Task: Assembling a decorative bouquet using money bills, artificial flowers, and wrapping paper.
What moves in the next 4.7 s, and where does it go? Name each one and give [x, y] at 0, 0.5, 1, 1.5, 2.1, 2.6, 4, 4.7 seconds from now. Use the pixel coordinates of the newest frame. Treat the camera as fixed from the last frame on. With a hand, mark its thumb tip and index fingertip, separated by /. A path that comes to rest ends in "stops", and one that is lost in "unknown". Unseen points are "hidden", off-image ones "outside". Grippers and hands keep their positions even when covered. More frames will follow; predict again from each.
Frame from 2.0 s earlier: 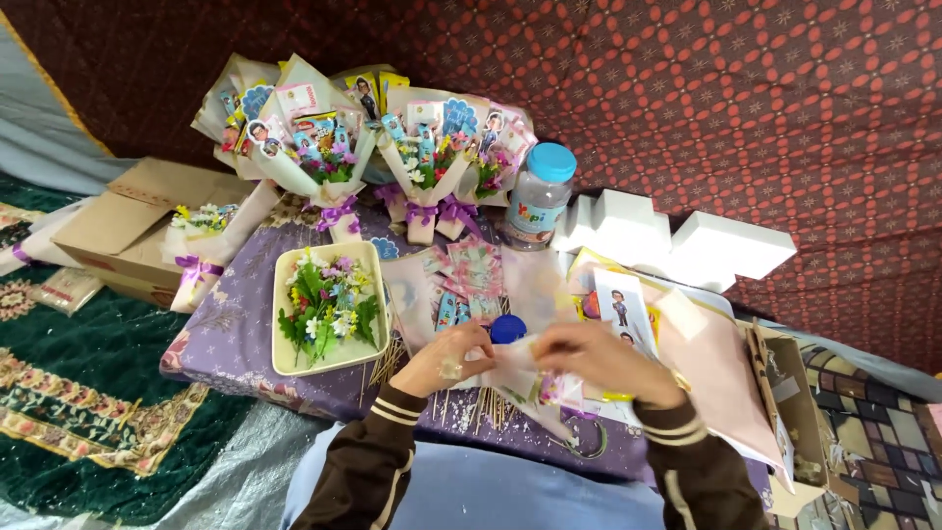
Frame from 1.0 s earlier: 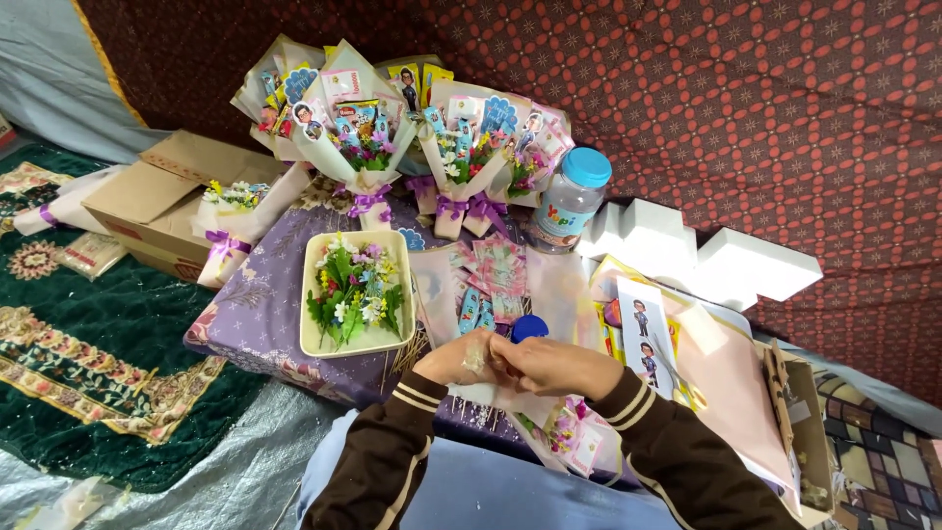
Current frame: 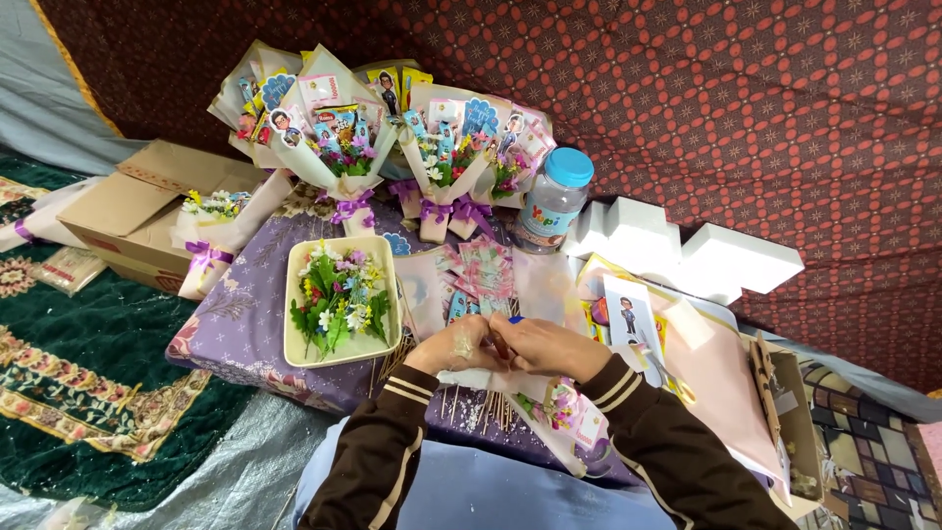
money and flower bouquet without ribbon: [555, 403] [556, 407] [553, 411] [554, 412] [556, 412] [566, 405] [611, 260] [632, 266]
left hand: [507, 373]/[502, 361] [508, 370]/[510, 355] [507, 374]/[499, 360] [506, 375]/[500, 357] [504, 381]/[502, 366] [513, 378]/[505, 360] [529, 313]/[523, 303] [529, 317]/[534, 306]
right hand: [518, 358]/[495, 328] [529, 361]/[495, 330] [517, 369]/[490, 330] [513, 364]/[483, 324] [510, 369]/[490, 332] [521, 352]/[504, 326] [538, 321]/[549, 311] [536, 330]/[548, 328]

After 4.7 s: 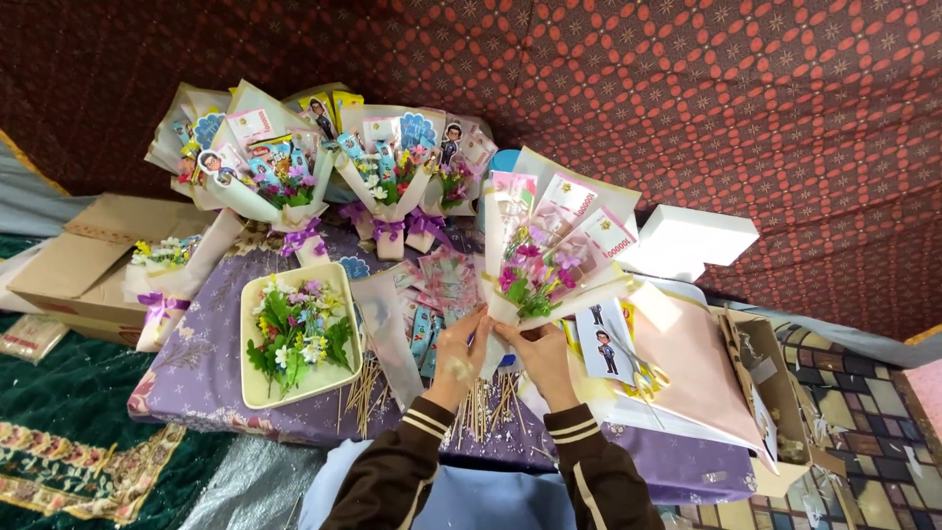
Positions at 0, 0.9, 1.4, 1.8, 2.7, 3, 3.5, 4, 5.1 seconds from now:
money and flower bouquet without ribbon: [542, 265] [522, 281] [603, 259] [736, 272] [569, 301] [552, 298] stops
small translucent gold-edged wrapping sheet: hidden [553, 406] [553, 406] [575, 397] [482, 322] [486, 323] [516, 322] [531, 324] [582, 295]
left hand: [487, 320]/[493, 308] [480, 332]/[475, 335] [496, 326]/[493, 322] [542, 380]/[542, 368] [476, 323]/[467, 314] [470, 324]/[458, 317] [479, 323]/[463, 302] [494, 328]/[482, 302] [498, 327]/[492, 309]
right hand: [501, 331]/[514, 327] [501, 342]/[524, 308] [544, 300]/[579, 286] [648, 306]/[723, 310] [536, 349]/[564, 321] [563, 313]/[554, 313] [528, 319]/[533, 317] [530, 319]/[537, 319] [600, 310]/[608, 304]

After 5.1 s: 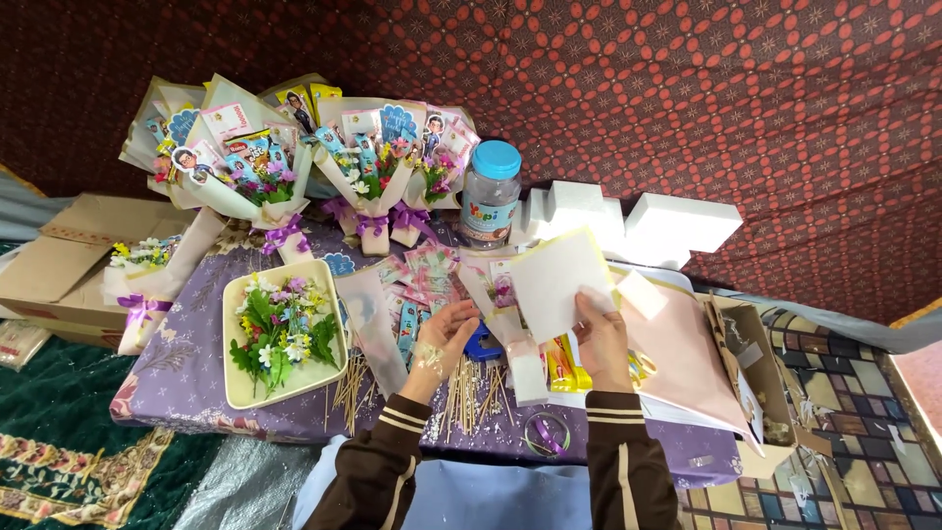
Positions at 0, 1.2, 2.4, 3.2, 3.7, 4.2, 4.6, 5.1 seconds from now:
small translucent gold-edged wrapping sheet: [561, 284] [506, 325] [497, 328] [493, 322] [498, 320] [488, 314] stops
left hand: [478, 319]/[472, 302] [483, 326]/[482, 317] [486, 327]/[476, 317] [477, 323]/[471, 318] [494, 329]/[481, 319] [480, 324]/[473, 314] stops
right hand: [581, 298]/[589, 292] [511, 319]/[518, 311] [497, 321]/[499, 319] [497, 319]/[498, 319] [491, 315]/[495, 316] [493, 321]/[501, 319] [484, 324]/[484, 315] [475, 330]/[487, 318]

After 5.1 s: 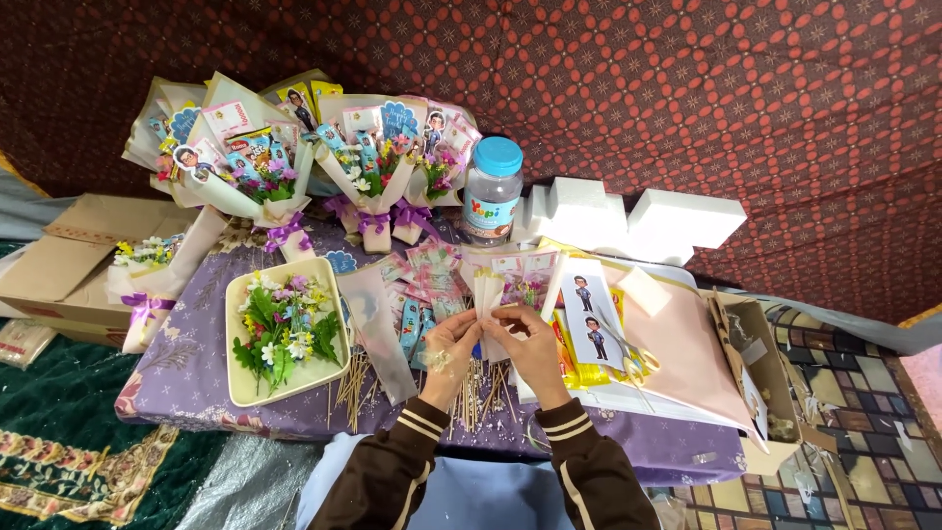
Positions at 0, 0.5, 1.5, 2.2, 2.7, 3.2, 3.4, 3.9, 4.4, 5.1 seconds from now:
small translucent gold-edged wrapping sheet: [490, 312] [489, 310] [497, 315] [491, 323] [501, 321] [510, 324] [507, 321] [500, 320] [513, 325] [531, 336]
left hand: [485, 321]/[481, 311] [481, 319]/[476, 309] [499, 328]/[488, 315] [487, 330]/[481, 314] [496, 340]/[486, 313] [506, 341]/[500, 315] [504, 340]/[490, 311] [503, 335]/[493, 319] [508, 333]/[501, 321] [523, 349]/[514, 327]
right hand: [480, 326]/[492, 314] [502, 315]/[504, 313] [501, 324]/[506, 318] [488, 343]/[500, 327] [496, 335]/[507, 330] [527, 310]/[529, 316] [538, 299]/[534, 299] [502, 323]/[507, 323] [510, 328]/[516, 330] [524, 345]/[529, 341]

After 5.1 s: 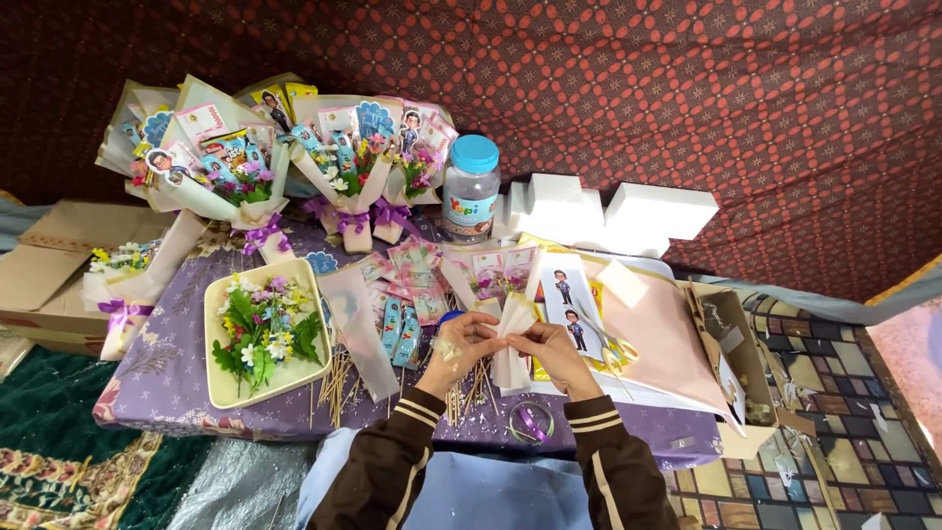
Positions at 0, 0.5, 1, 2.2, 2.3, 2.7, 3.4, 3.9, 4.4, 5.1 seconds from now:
money and flower bouquet without ribbon: [497, 286] [497, 286] [497, 286] [497, 286] [497, 286] [497, 286] [497, 286] [497, 286] [497, 286] [500, 265]
small translucent gold-edged wrapping sheet: [512, 331] [499, 320] [494, 320] [472, 328] [473, 327] [476, 323] [489, 321] [502, 321] [499, 320] [517, 312]
left hand: [504, 344]/[495, 323] [493, 348]/[484, 340] [488, 352]/[477, 344] [467, 341]/[466, 328] [468, 346]/[471, 332] [470, 346]/[473, 335] [480, 337]/[481, 331] [492, 331]/[491, 336] [497, 329]/[479, 336] [497, 324]/[485, 316]
right hand: [505, 340]/[511, 336] [498, 327]/[502, 317] [492, 324]/[496, 326] [463, 341]/[465, 336] [463, 345]/[464, 340] [470, 341]/[478, 338] [486, 334]/[496, 341] [498, 328]/[507, 337] [533, 326]/[539, 333] [511, 327]/[513, 318]

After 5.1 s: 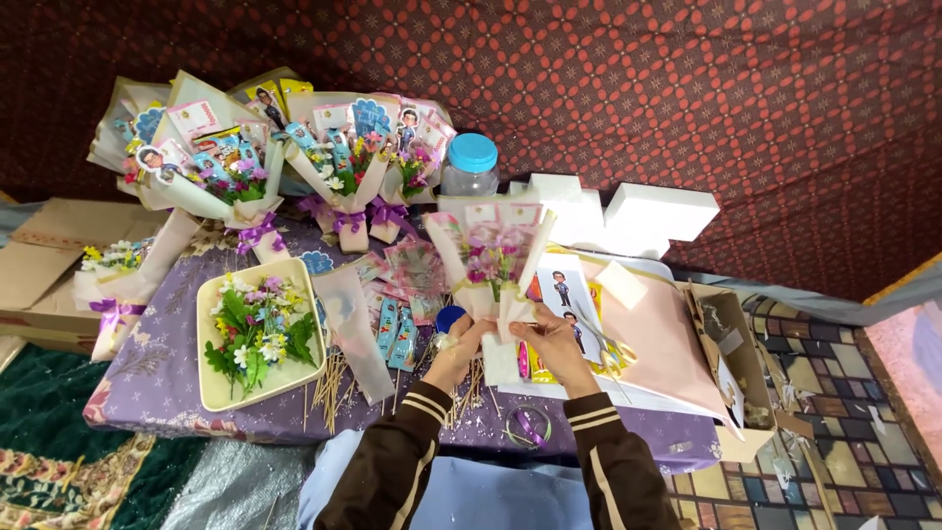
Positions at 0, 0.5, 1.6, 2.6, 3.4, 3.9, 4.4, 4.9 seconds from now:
money and flower bouquet without ribbon: [496, 265] [489, 253] [493, 247] [488, 246] [486, 248] [490, 249] [490, 250] [495, 258]
left hand: [493, 324]/[481, 316] [484, 315]/[464, 295] [497, 329]/[478, 292] [488, 320]/[475, 284] [481, 312]/[467, 278] [490, 313]/[479, 293] stops
right hand: [507, 327]/[510, 318] [501, 318]/[505, 324] [505, 320]/[510, 317] [506, 320]/[509, 316] [498, 324]/[504, 319] [494, 325]/[506, 322] [495, 327]/[508, 321] [487, 338]/[521, 314]

